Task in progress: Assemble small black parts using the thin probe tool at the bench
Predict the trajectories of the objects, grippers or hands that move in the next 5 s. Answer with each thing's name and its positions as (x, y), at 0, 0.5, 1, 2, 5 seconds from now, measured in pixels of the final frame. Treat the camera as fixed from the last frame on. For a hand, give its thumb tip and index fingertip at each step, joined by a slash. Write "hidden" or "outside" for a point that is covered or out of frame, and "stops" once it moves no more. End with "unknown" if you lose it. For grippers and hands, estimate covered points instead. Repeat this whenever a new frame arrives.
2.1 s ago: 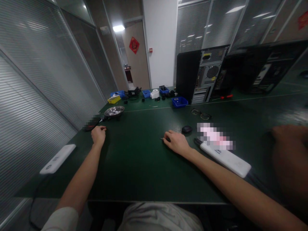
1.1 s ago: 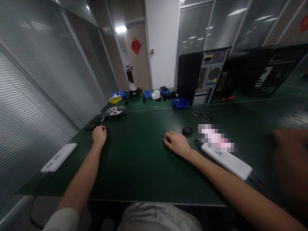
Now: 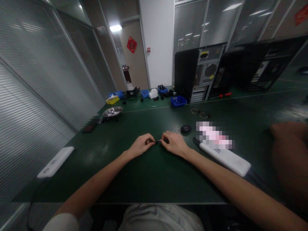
thin probe tool with black handle: (164, 141) (163, 142) (163, 143) (165, 139) (155, 152)
small black part: (156, 142) (156, 143) (156, 144) (154, 141) (104, 130)
left hand: (155, 144)/(155, 143) (154, 144)/(156, 142) (154, 145)/(158, 143) (152, 146)/(159, 137) (106, 130)/(103, 130)
right hand: (161, 141)/(164, 141) (161, 142)/(162, 142) (160, 144)/(161, 143) (163, 140)/(165, 140) (156, 157)/(155, 155)

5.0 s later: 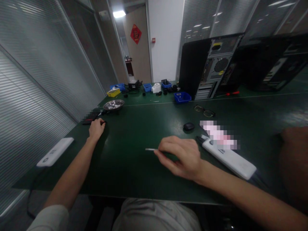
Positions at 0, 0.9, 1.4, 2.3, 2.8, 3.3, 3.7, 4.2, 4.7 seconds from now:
thin probe tool with black handle: (158, 151) (168, 144) (167, 146) (170, 142) stops
small black part: (104, 123) (159, 145) (161, 148) (161, 145) (162, 144) (105, 126) (102, 126) stops
left hand: (106, 123)/(104, 123) (157, 147)/(159, 142) (158, 148)/(161, 146) (156, 147)/(164, 140) (159, 146)/(164, 144) (108, 123)/(106, 122) (103, 123)/(101, 122) stops
right hand: (159, 156)/(158, 154) (166, 145)/(167, 146) (164, 146)/(166, 147) (167, 143)/(168, 143) (169, 141)/(170, 141) stops

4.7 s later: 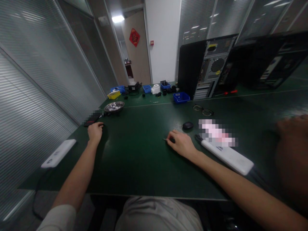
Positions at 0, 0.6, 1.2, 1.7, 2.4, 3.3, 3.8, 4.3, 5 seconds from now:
small black part: (103, 126) (103, 125) (160, 145) (157, 143) (158, 143) (158, 141) (153, 136) (105, 126) (105, 126)
left hand: (104, 124)/(102, 123) (104, 125)/(101, 125) (157, 145)/(156, 145) (156, 145)/(158, 142) (157, 146)/(161, 144) (156, 142)/(161, 140) (151, 139)/(154, 136) (107, 125)/(104, 123) (107, 126)/(104, 124)
right hand: (168, 140)/(169, 140) (168, 140)/(169, 140) (166, 141)/(168, 142) (164, 144)/(165, 144) (161, 144)/(162, 144) (168, 141)/(169, 142) stops

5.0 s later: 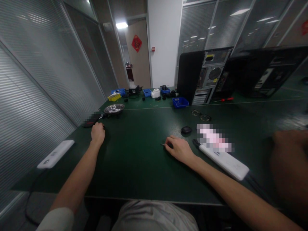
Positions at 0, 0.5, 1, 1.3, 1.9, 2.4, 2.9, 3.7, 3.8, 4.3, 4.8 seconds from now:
small black part: (104, 128) (103, 127) (158, 144) (158, 145) (158, 145) (157, 143) (162, 144) (107, 127) stops
left hand: (106, 128)/(104, 126) (106, 127)/(103, 126) (157, 145)/(156, 145) (156, 145)/(157, 142) (157, 147)/(162, 144) (155, 146)/(163, 139) (161, 147)/(166, 144) (108, 125)/(106, 124) (108, 125)/(106, 124) (108, 125)/(107, 124) (110, 127)/(109, 126)

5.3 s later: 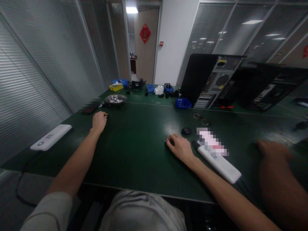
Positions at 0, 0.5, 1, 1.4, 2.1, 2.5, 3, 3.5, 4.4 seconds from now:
small black part: (107, 116) (114, 113) (156, 143) (157, 143) (158, 144) (158, 144) (159, 143) (118, 118) (114, 117)
left hand: (109, 116)/(107, 115) (116, 113)/(116, 113) (155, 143)/(156, 142) (156, 144)/(157, 141) (156, 145)/(161, 143) (153, 144)/(161, 140) (158, 145)/(163, 144) (121, 118)/(120, 117) (115, 116)/(114, 116)
right hand: (168, 140)/(170, 142) (167, 140)/(169, 142) (165, 142)/(165, 143) (163, 144)/(164, 144) (162, 143)/(162, 145) (164, 143)/(165, 144) stops

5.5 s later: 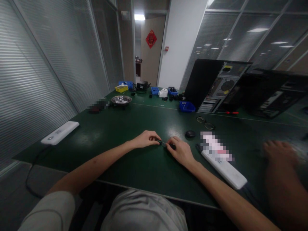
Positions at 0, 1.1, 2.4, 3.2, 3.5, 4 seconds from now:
small black part: (160, 143) (162, 147) hidden (135, 121) (120, 117) (119, 117)
left hand: (159, 143)/(161, 140) (160, 147)/(164, 147) (158, 144)/(166, 140) (136, 122)/(137, 119) (121, 116)/(119, 114) (120, 115)/(119, 114)

